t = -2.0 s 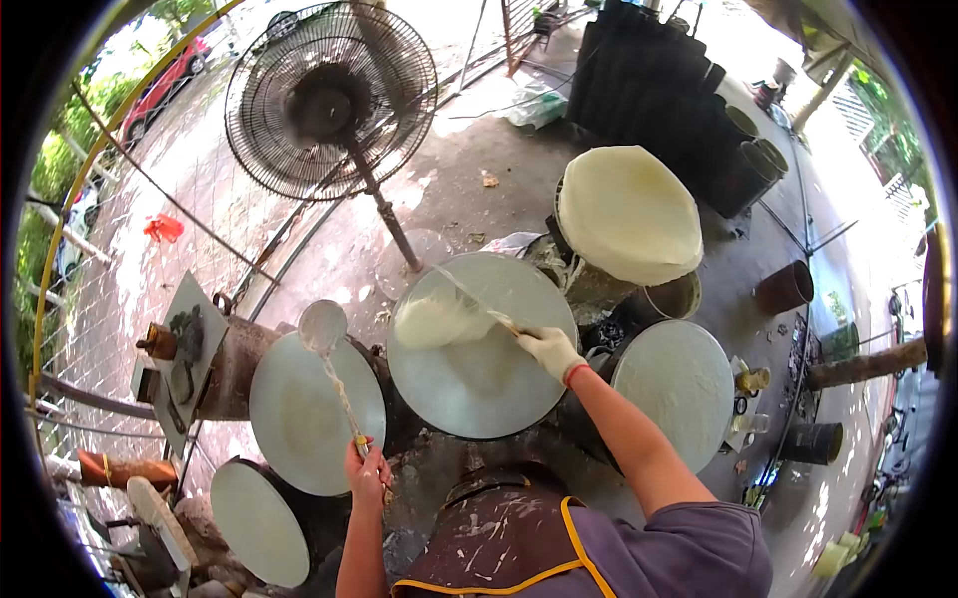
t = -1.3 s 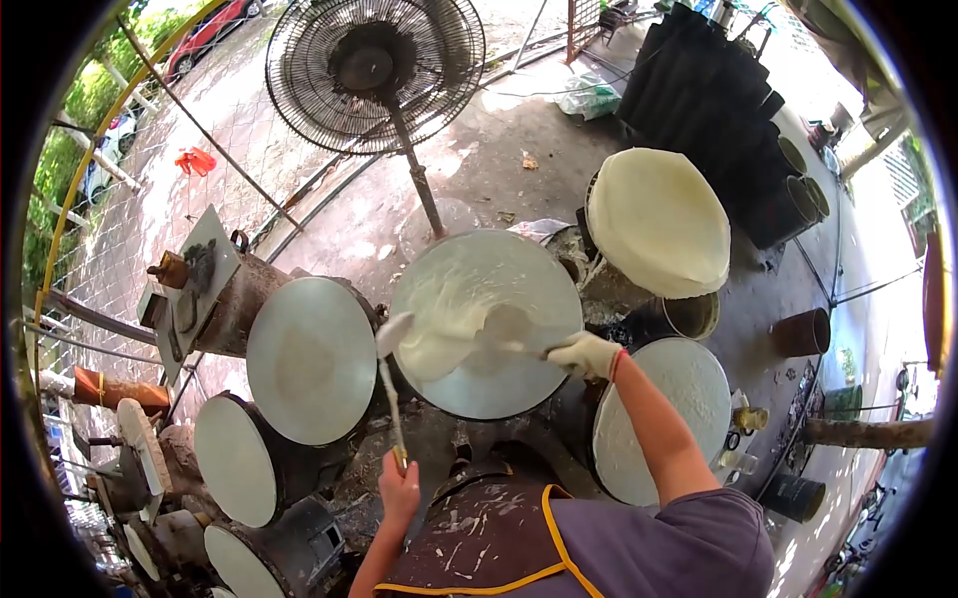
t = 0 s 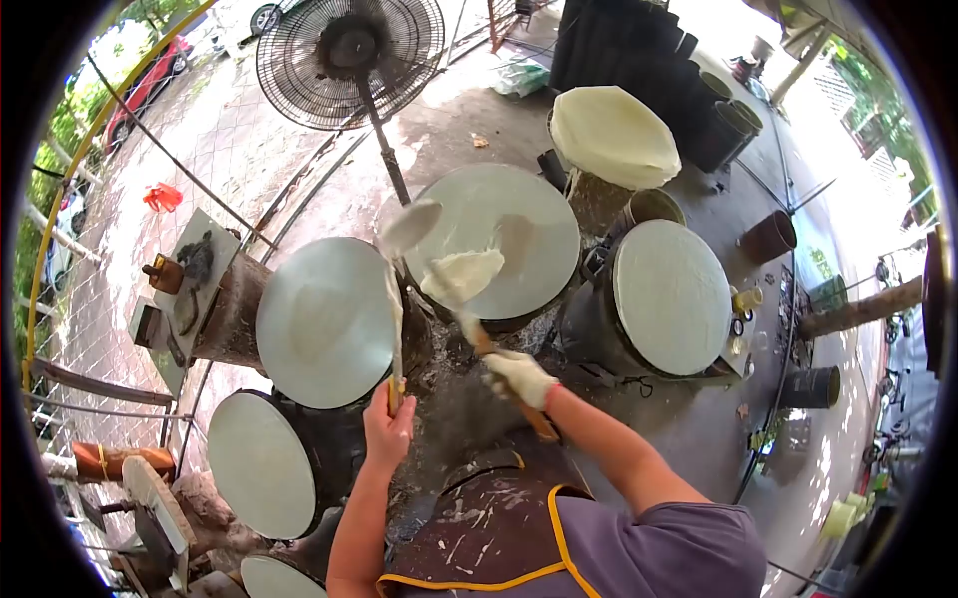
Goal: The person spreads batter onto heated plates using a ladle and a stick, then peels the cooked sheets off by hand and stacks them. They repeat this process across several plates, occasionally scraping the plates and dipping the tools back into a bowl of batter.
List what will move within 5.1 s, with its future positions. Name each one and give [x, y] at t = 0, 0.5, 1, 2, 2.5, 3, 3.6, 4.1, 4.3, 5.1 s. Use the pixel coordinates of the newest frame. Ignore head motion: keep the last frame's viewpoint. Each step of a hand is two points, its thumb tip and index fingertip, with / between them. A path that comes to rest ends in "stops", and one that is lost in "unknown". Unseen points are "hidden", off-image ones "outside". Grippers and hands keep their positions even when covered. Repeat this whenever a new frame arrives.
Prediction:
long-handled metal ladle: [395, 296] [277, 386] [328, 415] [500, 386] [470, 357] [468, 372] [510, 360] [495, 296] [504, 293] [344, 333]
wooden-handled spreading stick: [479, 338] [451, 342] [509, 335] [586, 289] [584, 253] [566, 279] [566, 262] [584, 318] [551, 313] [490, 309]
left hand: [410, 399]/[404, 384] [321, 473]/[320, 459] [376, 498]/[369, 483] [529, 467]/[532, 450] [497, 438]/[494, 424] [475, 431]/[478, 427] [515, 417]/[519, 414] [521, 347]/[513, 347] [525, 333]/[521, 338] [396, 403]/[392, 395]
right hand: [490, 358]/[483, 360] [446, 353]/[449, 352] [503, 347]/[494, 352] [594, 303]/[593, 306] [586, 260]/[587, 253] [567, 280]/[560, 277] [575, 272]/[564, 273] [582, 320]/[578, 327] [567, 327]/[556, 326] [501, 327]/[492, 314]

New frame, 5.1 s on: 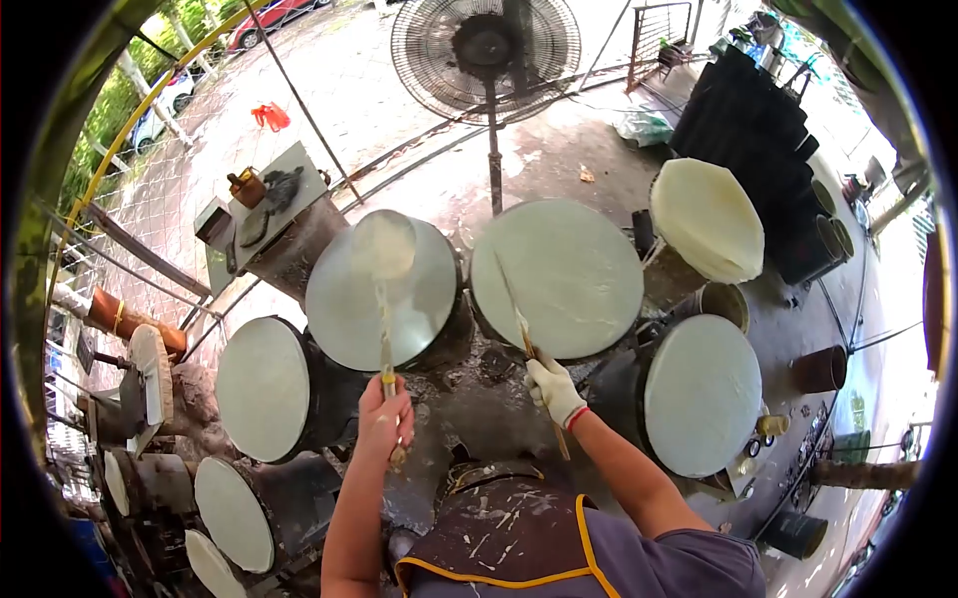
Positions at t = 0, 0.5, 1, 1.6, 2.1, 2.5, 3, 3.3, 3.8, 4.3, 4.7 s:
long-handled metal ladle: [385, 314] [380, 252] [331, 251] [305, 268] [283, 296] [263, 286] [240, 326] [240, 371] [252, 398] [258, 429] [250, 463]
wooden-handled spreading stick: [528, 344] [437, 302] [403, 285] [373, 279] [403, 270] [362, 273] [369, 295] [375, 294] [394, 305] [399, 269] [425, 322]
left hand: [404, 393]/[404, 385] [369, 305]/[366, 298] [319, 304]/[318, 286] [282, 323]/[285, 297] [267, 358]/[266, 336] [270, 356]/[264, 341] [272, 370]/[272, 366] [278, 409]/[275, 404] [295, 433]/[293, 428] [313, 459]/[312, 454] [297, 499]/[297, 491]
right hand: [531, 364]/[528, 349] [435, 315]/[442, 305] [406, 295]/[410, 295] [376, 289]/[382, 291] [393, 283]/[401, 281] [372, 281]/[375, 279] [388, 286]/[393, 292] [395, 285]/[401, 291] [407, 292]/[420, 293] [408, 271]/[410, 276] [437, 323]/[444, 330]

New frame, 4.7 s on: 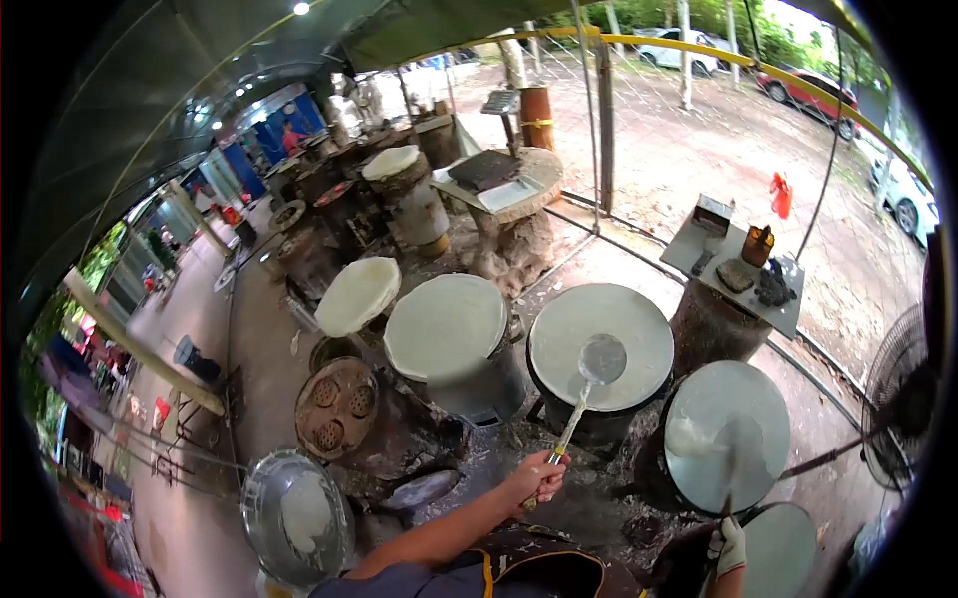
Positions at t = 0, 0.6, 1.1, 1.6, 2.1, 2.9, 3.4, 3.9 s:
long-handled metal ladle: [581, 404] [511, 383] [532, 396] [591, 459] [648, 505] [627, 474] [610, 454] [631, 462]
wooden-handled spreading stick: [728, 505] [633, 466] [647, 494] [688, 527] [708, 543] [762, 492] [745, 500] [726, 497]
left hand: [563, 468]/[568, 463] [473, 429]/[481, 427] [484, 436]/[495, 439] [543, 501]/[555, 506] [605, 551]/[611, 551] [582, 509]/[589, 513] [573, 483]/[577, 486] [594, 497]/[592, 494]
right hand: [729, 517]/[723, 524] [619, 467]/[624, 471] [636, 499]/[634, 500] [668, 537]/[663, 537] [699, 563]/[698, 558] [758, 497]/[756, 498] [737, 508]/[740, 502] [713, 514]/[711, 511]

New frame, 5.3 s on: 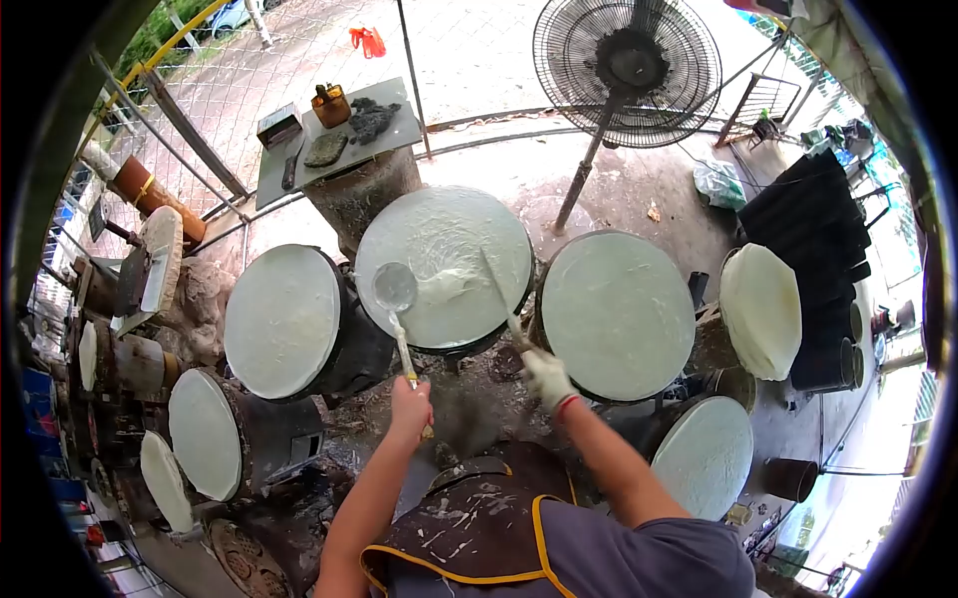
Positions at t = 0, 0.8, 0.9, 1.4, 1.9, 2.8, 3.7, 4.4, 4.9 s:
long-handled metal ladle: [401, 338] [401, 393] [406, 411] [450, 425] [381, 493] [237, 584] outside outside outside
wooden-handled spreading stick: [516, 332] [505, 340] [541, 341] [511, 427] [390, 495] outside outside outside outside
thin round pale cooked sheet: [204, 434] [204, 434] [204, 434] [204, 434] [204, 434] [204, 434] [199, 447] [152, 425] [148, 480]
left hand: [428, 382]/[422, 386] [389, 446]/[392, 459] [390, 459]/[399, 475] [416, 465]/[428, 482] [399, 525]/[411, 532] outside outside outside outside
right hand: [521, 356]/[515, 351] [517, 362]/[512, 350] [536, 356]/[536, 344] [540, 442]/[524, 428] [450, 499]/[436, 484] [213, 460]/[218, 456] [169, 416]/[176, 415] [97, 431]/[98, 423] [149, 503]/[149, 503]

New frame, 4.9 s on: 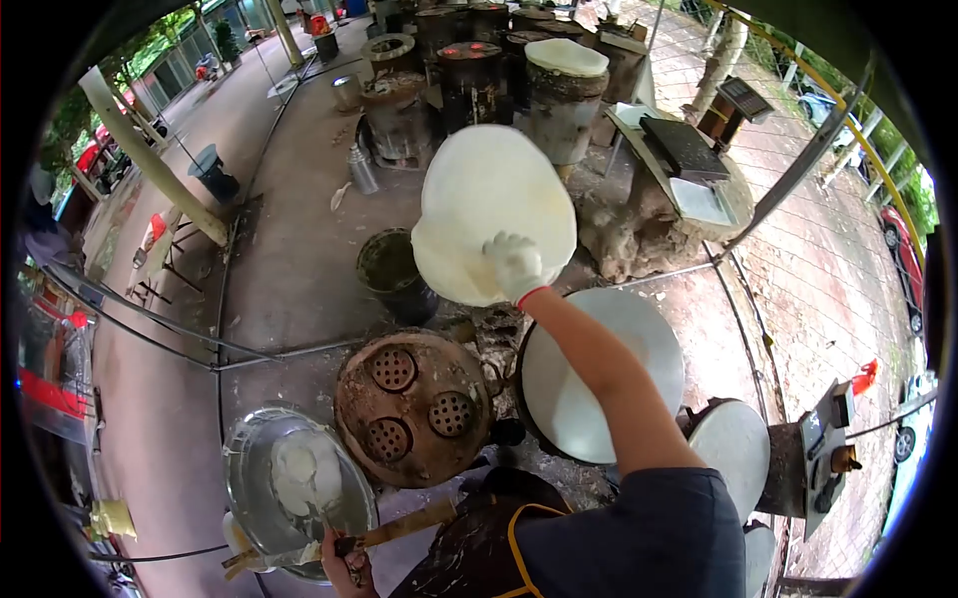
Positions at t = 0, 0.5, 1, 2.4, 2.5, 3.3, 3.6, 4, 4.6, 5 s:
long-handled metal ladle: [311, 501] [329, 489] [361, 493] [426, 556] [434, 556] [414, 535] [393, 538] [420, 534] [561, 559] [575, 577]
wooden-handled spreading stick: [359, 541] [377, 530] [385, 547] [470, 590] [475, 591] [428, 589] [407, 595] [416, 581] outside outside
thin round pale cooked sheet: [495, 209] [491, 236] stops
left hand: [321, 528]/[342, 532] [342, 518]/[363, 525] [359, 529]/[367, 537] [433, 577]/[446, 584] [441, 577]/[454, 583] [397, 570]/[410, 575] [380, 575]/[393, 584] [396, 563]/[399, 575] [527, 583]/[529, 590] outside
right hand: [496, 256]/[493, 252] [474, 294]/[475, 286] [661, 418]/[666, 421] [678, 356]/[679, 359] [675, 353]/[674, 356] [581, 480]/[587, 475] [518, 454]/[521, 436] [560, 549]/[565, 541] [662, 565]/[669, 560] [676, 509]/[708, 487]

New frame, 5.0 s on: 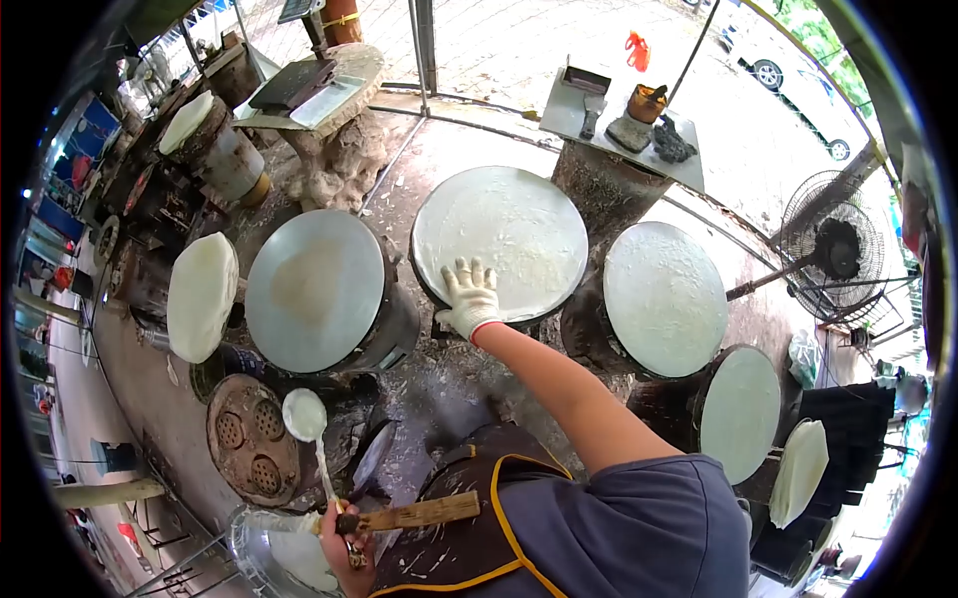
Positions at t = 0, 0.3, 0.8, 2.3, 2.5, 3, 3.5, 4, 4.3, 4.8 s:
long-handled metal ladle: [320, 456] [315, 468] [308, 460] [315, 463] [301, 476] [260, 522] [247, 553] [236, 538] [226, 522] [222, 521]
wooden-handled spreading stick: [368, 522] [366, 523] [360, 515] [367, 507] [361, 514] [307, 546] [280, 556] [271, 541] [255, 523] [255, 530]
thin round pale cooked sheet: [500, 244] [499, 243] [506, 223] [479, 258] [473, 254] [258, 281] [134, 294] [176, 301] stops
left hand: [326, 502]/[344, 511] [323, 511]/[341, 517] [317, 504]/[331, 504] [323, 501]/[335, 499] [319, 508]/[329, 508] [279, 541]/[288, 542] [262, 562]/[268, 561] [256, 553]/[263, 551] [238, 535]/[246, 533] [237, 539]/[243, 536]
right hand: [441, 314]/[450, 268] [454, 291]/[461, 277] [510, 188]/[515, 192] [552, 242]/[563, 244] [520, 203]/[524, 201] [184, 231]/[199, 211] [97, 255]/[98, 246] [193, 296]/[190, 297] [205, 303]/[198, 306] [201, 396]/[202, 391]

